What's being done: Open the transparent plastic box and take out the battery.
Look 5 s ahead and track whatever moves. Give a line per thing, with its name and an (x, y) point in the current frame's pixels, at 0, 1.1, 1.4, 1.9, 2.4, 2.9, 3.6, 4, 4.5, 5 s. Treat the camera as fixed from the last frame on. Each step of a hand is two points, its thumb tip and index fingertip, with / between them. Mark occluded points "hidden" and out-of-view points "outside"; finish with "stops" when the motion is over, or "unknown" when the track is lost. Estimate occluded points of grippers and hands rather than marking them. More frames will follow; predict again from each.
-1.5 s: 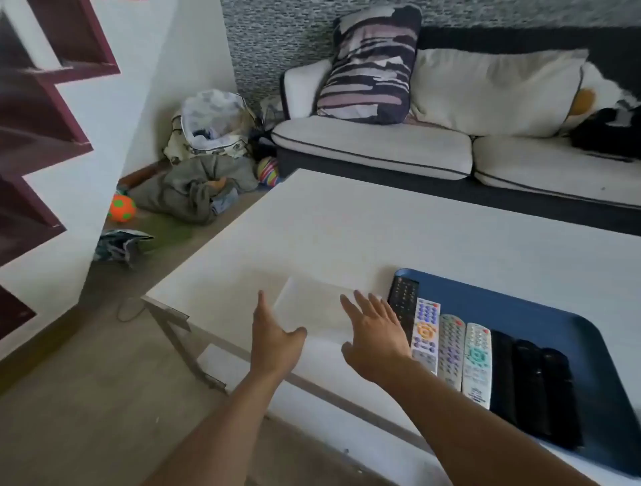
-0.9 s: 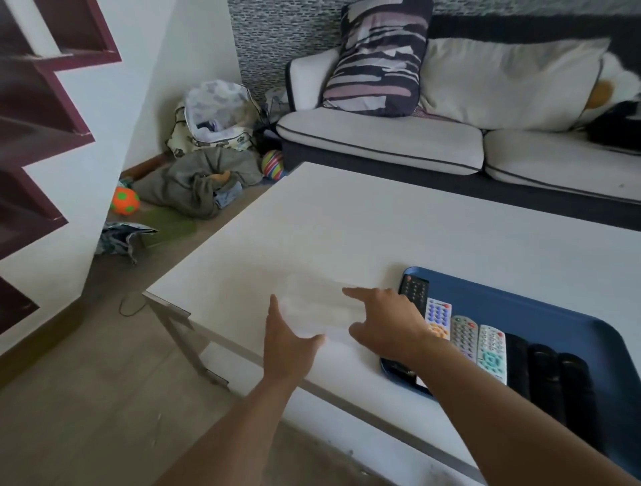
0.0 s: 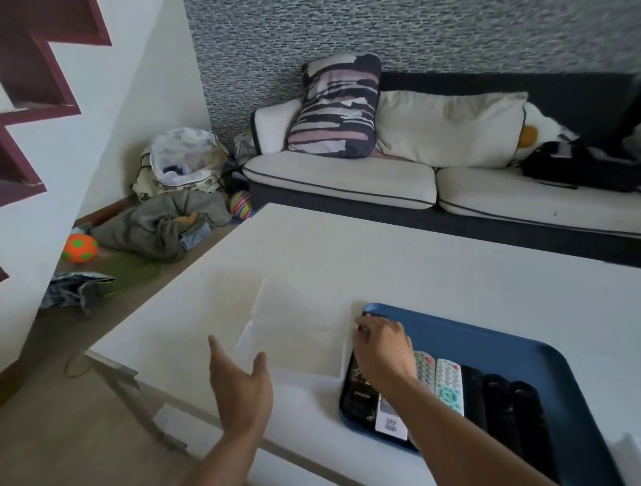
black remote in plastic wrap: (361, 386) (400, 346) (444, 370) hidden outside (468, 413) (429, 431) (448, 428) (471, 431) (466, 437)
black battery cover: hidden hidden hidden (374, 417) (380, 406) (397, 399) (410, 473) (424, 478) outside outside
blue AAA battery: hidden hidden hidden hidden hidden hidden (349, 391) (359, 389) (377, 399) (374, 390)
left hand: (259, 353)/(211, 335) (378, 409)/(357, 379) (376, 390)/(360, 341) (385, 386)/(382, 363) (360, 348)/(398, 364) (367, 352)/(386, 369) (337, 354)/(369, 373) (346, 348)/(379, 365) (364, 354)/(398, 368) (365, 358)/(395, 372)
right hand: (360, 327)/(354, 316) (380, 293)/(389, 292) (399, 276)/(404, 279) (391, 382)/(380, 360) (391, 386)/(381, 360) (385, 397)/(401, 383) (410, 473)/(422, 466) (425, 450)/(444, 448) (391, 410)/(382, 401) (382, 420)/(379, 414)

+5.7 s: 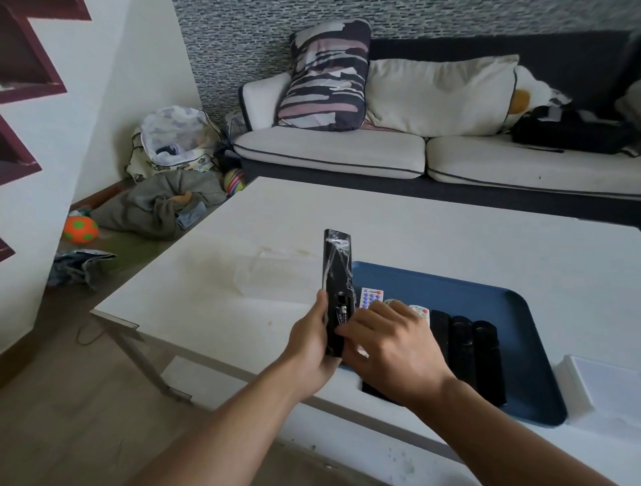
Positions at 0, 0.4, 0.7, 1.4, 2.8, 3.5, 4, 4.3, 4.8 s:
black remote in plastic wrap: (339, 293) (346, 310) (351, 310) (344, 291) (350, 285) (335, 307) (335, 313) (340, 322) (341, 307)
blue AAA battery: (345, 315) (346, 315) (347, 316) (348, 318) hidden (378, 333) hidden hidden hidden
left hand: (323, 292)/(356, 304) (332, 305)/(365, 319) (337, 303)/(368, 328) (331, 292)/(356, 298) (349, 291)/(363, 291) (324, 302)/(344, 315) (326, 319)/(339, 329) (334, 320)/(342, 333) (308, 316)/(311, 320)
right hand: (349, 334)/(344, 337) (354, 340)/(344, 348) (345, 339)/(346, 347) (357, 311)/(344, 303) (352, 312)/(355, 314) (361, 322)/(359, 322) (317, 361)/(333, 346) (329, 361)/(337, 344) (333, 355)/(339, 339)

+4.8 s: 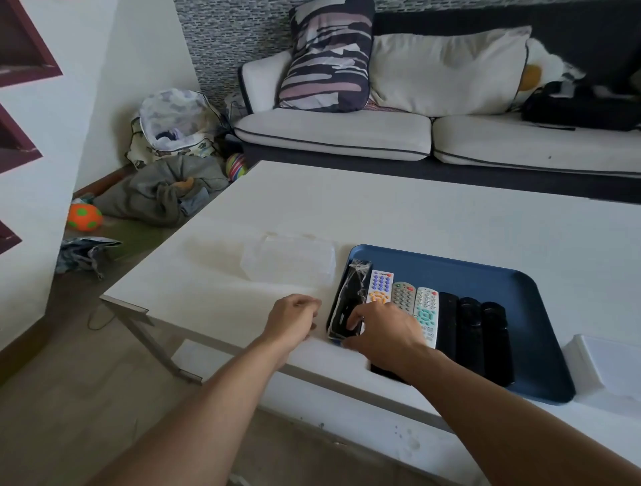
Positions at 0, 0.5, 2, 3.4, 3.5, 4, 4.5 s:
clear hinged plastic box: (288, 260) (288, 260) (289, 278) (268, 272) stops
left hand: (316, 298)/(320, 302) (299, 302)/(302, 302) (264, 310)/(228, 299) (390, 293)/(388, 288) (416, 291)/(414, 285) (409, 311)/(414, 299) (365, 295)/(362, 279)
right hand: (342, 336)/(347, 321) (327, 292)/(338, 283) (298, 310)/(278, 320) (456, 295)/(434, 294) (493, 300)/(465, 294) (459, 333)/(446, 322) (415, 329)/(402, 321)

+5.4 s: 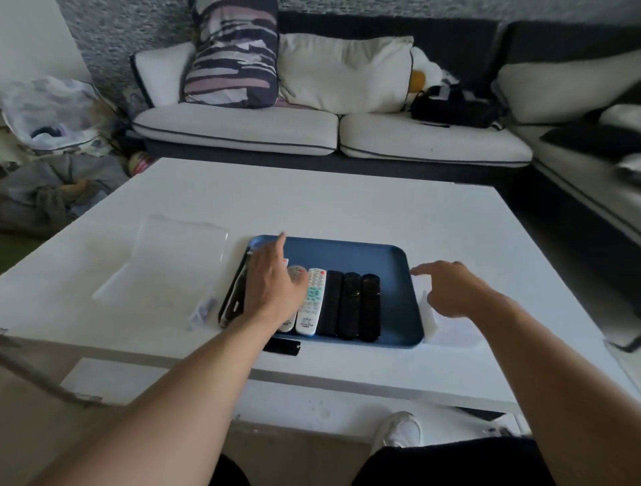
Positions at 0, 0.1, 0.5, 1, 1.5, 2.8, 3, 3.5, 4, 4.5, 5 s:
left hand: (306, 267)/(279, 229) (364, 294)/(341, 242) (455, 349)/(432, 270) (444, 341)/(427, 260) (445, 340)/(421, 256) (448, 339)/(428, 259) (448, 339)/(429, 260) (446, 341)/(427, 262) (457, 347)/(429, 262) (411, 339)/(384, 269) (432, 337)/(406, 272)
right hand: (442, 291)/(413, 268) (460, 320)/(433, 281) (459, 334)/(435, 287) (465, 307)/(447, 276) (467, 289)/(450, 277) (469, 312)/(457, 306) (471, 310)/(451, 301) (455, 312)/(445, 309) (439, 311)/(436, 309) (458, 312)/(450, 310) (449, 324)/(442, 321)

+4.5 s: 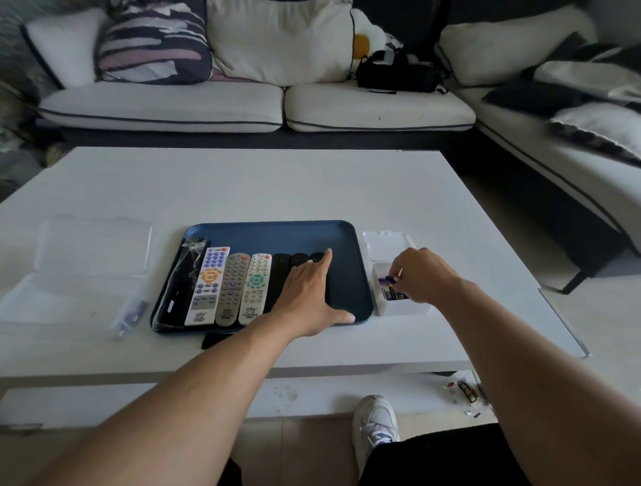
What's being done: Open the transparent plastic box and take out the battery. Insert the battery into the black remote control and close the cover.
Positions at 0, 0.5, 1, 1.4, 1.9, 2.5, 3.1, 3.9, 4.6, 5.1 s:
black remote in plastic wrap: (181, 283) (181, 283) (181, 283) (181, 283) (181, 283) (183, 273) (183, 272) (169, 202) (210, 234) (193, 221)
dark AAA battery: (388, 280) (385, 273) (382, 266) (336, 259) (253, 275) (242, 273) (242, 271) (245, 229) (212, 244) (203, 249)
dark AAA battery: hidden hidden (396, 271) (352, 267) (302, 273) (248, 279) (247, 277) (271, 265) hidden hidden
left hand: (357, 315)/(326, 246) (378, 309)/(349, 247) (383, 286)/(364, 252) (348, 263)/(336, 266) (268, 294)/(250, 287) (172, 311)/(166, 308) (184, 312)/(171, 313) (168, 228)/(174, 238) (233, 275)/(226, 238) (196, 236)/(207, 226)
right hand: (403, 281)/(396, 280) (397, 293)/(390, 292) (386, 262)/(387, 257) (348, 254)/(341, 248) (246, 261)/(246, 256) (238, 258)/(233, 253) (236, 257)/(234, 248) (251, 223)/(244, 227) (210, 247)/(214, 239) (205, 261)/(212, 249)

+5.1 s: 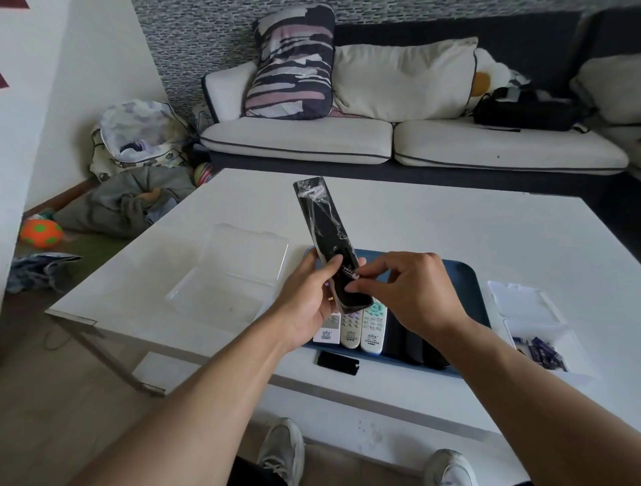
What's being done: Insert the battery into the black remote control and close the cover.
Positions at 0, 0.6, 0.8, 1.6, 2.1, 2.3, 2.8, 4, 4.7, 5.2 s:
black remote in plastic wrap: (332, 245) (334, 254) (338, 252) (315, 261) (319, 260) (324, 258) (339, 273) (320, 267) (309, 261) (293, 264)
dark AAA battery: (350, 274) (346, 295) (348, 296) (329, 297) (328, 287) (329, 289) (338, 305) (326, 304) (316, 299) (308, 296)
dark AAA battery: hidden hidden hidden (403, 319) (378, 296) (372, 291) (349, 292) (333, 300) (324, 296) (315, 293)
left hand: (340, 260)/(346, 251) (345, 281)/(350, 267) (348, 283)/(354, 269) (334, 286)/(334, 275) (337, 305)/(336, 275) (339, 300)/(339, 269) (336, 275)/(351, 275) (330, 284)/(334, 278) (321, 280)/(325, 270) (307, 282)/(307, 274)
right hand: (351, 285)/(357, 275) (343, 307)/(359, 293) (347, 312)/(373, 296) (360, 285)/(369, 297) (375, 282)/(371, 287) (367, 274)/(366, 276) (354, 285)/(360, 277) (366, 295)/(360, 291) (343, 298)/(346, 296) (342, 313)/(343, 309)

